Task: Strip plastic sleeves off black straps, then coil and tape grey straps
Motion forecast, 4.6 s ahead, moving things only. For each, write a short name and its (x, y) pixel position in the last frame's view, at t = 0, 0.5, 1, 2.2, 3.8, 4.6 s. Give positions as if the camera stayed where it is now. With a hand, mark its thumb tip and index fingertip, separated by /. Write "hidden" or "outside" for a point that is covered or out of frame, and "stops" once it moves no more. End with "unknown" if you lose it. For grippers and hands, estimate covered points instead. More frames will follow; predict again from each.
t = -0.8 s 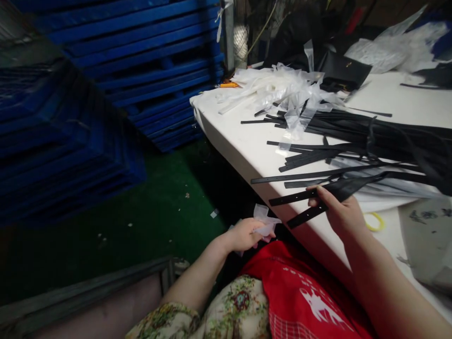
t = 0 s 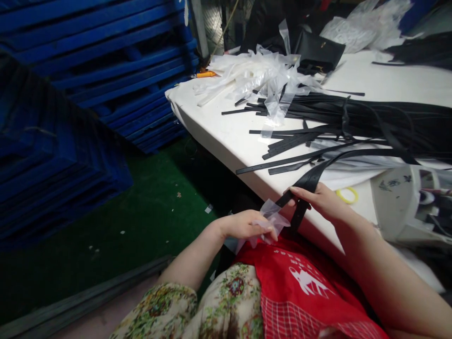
bunch of black straps: (309, 181) (330, 188) (324, 187) (312, 185) (308, 175) (293, 188)
left hand: (275, 229)/(278, 243) (278, 224)/(278, 236) (282, 225)/(285, 238) (276, 217)/(275, 228) (279, 211)/(275, 229) (275, 211)/(273, 229)
right hand: (290, 191)/(290, 203) (367, 174)/(329, 187) (341, 183)/(307, 195) (293, 218)/(293, 223) unknown

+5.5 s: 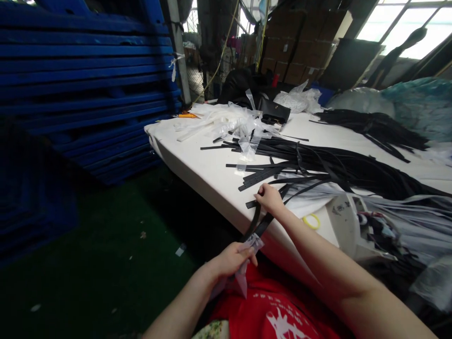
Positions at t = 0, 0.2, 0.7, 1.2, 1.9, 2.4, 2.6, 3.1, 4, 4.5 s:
bunch of clear plastic sleeves: (246, 259) (247, 249) (245, 258) (242, 250) (259, 235) (269, 240) (264, 244) (269, 234) (269, 244) (271, 246)
bunch of black straps: (264, 224) (266, 214) (270, 226) (262, 210) (267, 206) (274, 208) (269, 204) (272, 202) (278, 207) (281, 205)
black strap: (257, 213) (255, 189) (268, 220) (287, 248) (304, 254) (335, 247) (330, 251) (308, 252) (328, 239) (327, 238)
left hand: (257, 245)/(256, 266) (255, 245)/(256, 263) (256, 256)/(260, 270) (256, 237)/(250, 255) (258, 258)/(258, 251) (252, 252)/(247, 258) (254, 244)/(249, 247) (274, 243)/(269, 247) (275, 258)/(268, 258) (276, 262)/(270, 262)
right hand: (255, 193)/(260, 192) (273, 183)/(280, 179) (295, 203)/(297, 193) (302, 216)/(304, 217) (284, 235)/(278, 233) (309, 223)/(305, 226) (304, 226)/(297, 232) (287, 226)/(280, 209) (380, 203)/(363, 196) (364, 199)/(349, 194)

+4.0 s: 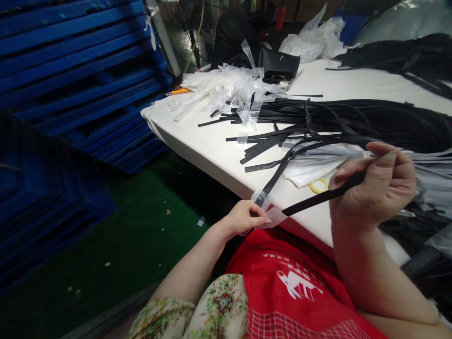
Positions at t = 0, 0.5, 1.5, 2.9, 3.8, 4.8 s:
bunch of clear plastic sleeves: (268, 211) (270, 213) (269, 211) (262, 241) (272, 199) (278, 233)
bunch of black straps: (277, 175) (280, 173) (280, 169) (284, 190) (281, 166) (300, 195)
black strap: (314, 200) (313, 199) (303, 198) (303, 197) (302, 183) hidden
left hand: (273, 222)/(267, 223) (274, 226)/(269, 226) (270, 215)/(272, 221) (268, 235)/(278, 245) (278, 206)/(277, 216) (282, 238)/(278, 240)
right hand: (389, 154)/(369, 149) (369, 152)/(352, 149) (337, 151)/(326, 151) unknown

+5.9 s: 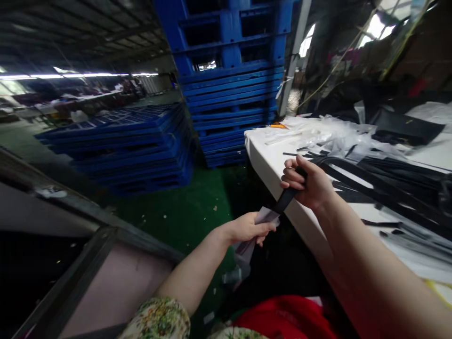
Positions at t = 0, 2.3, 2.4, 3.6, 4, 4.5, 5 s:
bunch of clear plastic sleeves: (251, 240) (284, 255) (284, 254) (312, 264) (315, 259) (318, 256) (320, 256)
bunch of black straps: (288, 195) (367, 217) (366, 216) (388, 227) (385, 209) (381, 224) (384, 228)
left hand: (280, 226)/(275, 231) (364, 263)/(342, 253) (364, 262)/(342, 251) (364, 244)/(353, 256) (352, 219)/(348, 247) (360, 222)/(356, 247) (345, 228)/(341, 254)
right hand: (295, 155)/(290, 167) (379, 197)/(372, 212) (376, 197)/(370, 211) (410, 192)/(401, 206) (379, 194)/(367, 207) (412, 191)/(397, 200) (427, 189)/(415, 198)

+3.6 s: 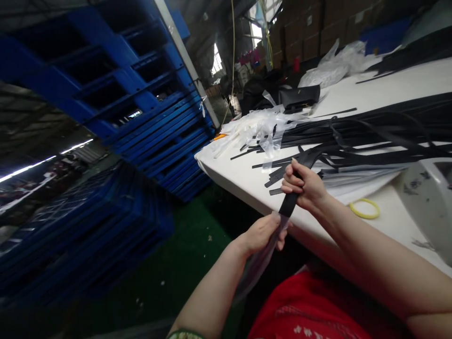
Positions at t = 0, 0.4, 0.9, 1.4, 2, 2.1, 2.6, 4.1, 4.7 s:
bunch of clear plastic sleeves: (261, 259) (264, 252) (267, 246) (271, 244) (280, 231) (280, 228) (276, 230) stops
bunch of black straps: (292, 193) (286, 180) (290, 193) (297, 193) (294, 196) (292, 198) (289, 199) (301, 191) (303, 182)
left hand: (283, 218)/(291, 227) (271, 201)/(286, 221) (279, 199)/(293, 217) (275, 209)/(289, 228) (279, 211)/(288, 229) (280, 207)/(289, 225) (273, 209)/(284, 228) (279, 204)/(291, 224) (283, 181)/(302, 203)
right hand: (290, 161)/(290, 174) (276, 173)/(275, 186) (290, 159)/(288, 170) (301, 151)/(301, 160) (299, 153)/(298, 164) (300, 152)/(297, 166) (293, 158)/(293, 172) (314, 145)/(313, 163) (319, 123)/(315, 144)

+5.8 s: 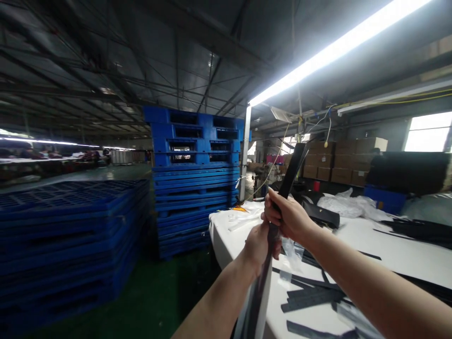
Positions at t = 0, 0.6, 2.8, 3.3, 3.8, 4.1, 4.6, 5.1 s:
bunch of clear plastic sleeves: (258, 292) (264, 299) (262, 296) outside hidden hidden hidden hidden
bunch of black straps: (285, 186) (291, 205) (294, 332) outside hidden hidden hidden hidden
left hand: (269, 214)/(284, 238) (276, 213)/(299, 238) unknown
right hand: (269, 188)/(272, 205) (287, 172)/(283, 180) unknown

